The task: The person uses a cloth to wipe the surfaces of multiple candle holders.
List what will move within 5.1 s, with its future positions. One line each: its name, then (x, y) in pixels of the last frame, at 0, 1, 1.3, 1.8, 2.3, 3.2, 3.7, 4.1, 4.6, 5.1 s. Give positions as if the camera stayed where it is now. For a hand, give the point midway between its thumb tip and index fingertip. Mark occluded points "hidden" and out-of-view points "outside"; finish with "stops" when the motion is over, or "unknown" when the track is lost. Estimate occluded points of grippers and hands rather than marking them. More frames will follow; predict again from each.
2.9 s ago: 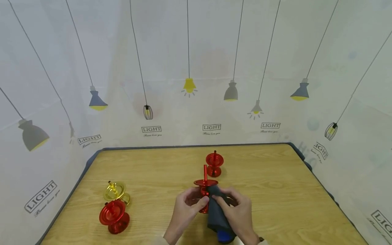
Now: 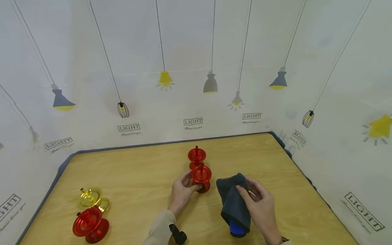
red metallic candle holder: (91, 225) (91, 225) (91, 225) (92, 224) (127, 199) (179, 195) (187, 206) (188, 210) (187, 202) (185, 204)
dark gray and blue cloth: (235, 203) (222, 203) (223, 203) (224, 205) (217, 207) (200, 202) (206, 210) (208, 210) (207, 206) (205, 208)
left hand: (198, 173) (75, 219) (93, 221) (99, 219) (134, 192) (184, 193) (192, 202) (192, 199) (193, 197) (192, 200)
right hand: (236, 178) (223, 178) (224, 177) (224, 179) (218, 181) (200, 176) (201, 184) (203, 183) (205, 178) (202, 181)

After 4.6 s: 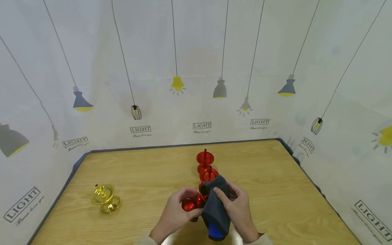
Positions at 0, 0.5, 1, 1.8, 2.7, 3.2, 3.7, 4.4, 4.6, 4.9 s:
red metallic candle holder: (197, 202) (195, 204) (196, 202) (192, 205) (190, 207) (191, 204) (190, 206) (190, 203) (189, 203) (191, 208)
dark gray and blue cloth: (216, 208) (213, 209) (213, 207) (210, 209) (208, 210) (207, 209) (208, 210) (206, 208) (206, 208) (209, 211)
left hand: (202, 197) (201, 201) (202, 198) (199, 202) (196, 203) (193, 202) (196, 203) (191, 201) (193, 202) (197, 203)
right hand: (214, 180) (210, 182) (211, 180) (205, 182) (204, 184) (206, 182) (205, 184) (207, 181) (206, 181) (204, 185)

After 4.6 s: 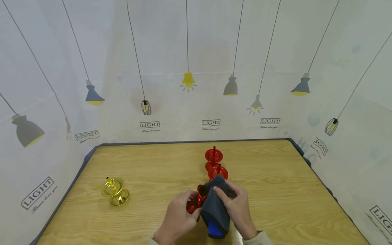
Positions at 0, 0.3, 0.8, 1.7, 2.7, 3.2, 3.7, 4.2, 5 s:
red metallic candle holder: (198, 200) (199, 205) (199, 202) (200, 204) (195, 197) (190, 196) (191, 198) (192, 200) (192, 201)
dark gray and blue cloth: (215, 206) (217, 209) (215, 207) (217, 209) (219, 203) (207, 203) stops
left hand: (201, 199) (206, 201) (202, 201) (206, 201) (198, 194) (194, 190) (195, 193) (198, 198) (196, 196)
right hand: (215, 179) (213, 182) (215, 180) (216, 182) (221, 179) (201, 187) stops

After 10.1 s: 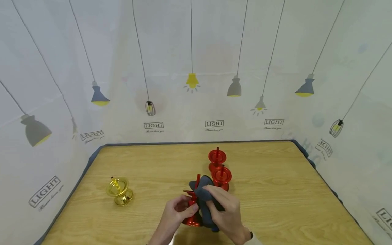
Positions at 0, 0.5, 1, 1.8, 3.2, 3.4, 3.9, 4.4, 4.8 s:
red metallic candle holder: (193, 202) (195, 201) (195, 204) (194, 203) (194, 194) (194, 197) (194, 198) (196, 199) (196, 204)
dark gray and blue cloth: (207, 202) (210, 206) (207, 202) (210, 206) (210, 218) (211, 220) (210, 220) (211, 222) (213, 224)
right hand: (204, 188) (207, 186) (204, 189) (206, 188) (206, 195) (206, 195) (206, 195) (208, 196) (208, 197)

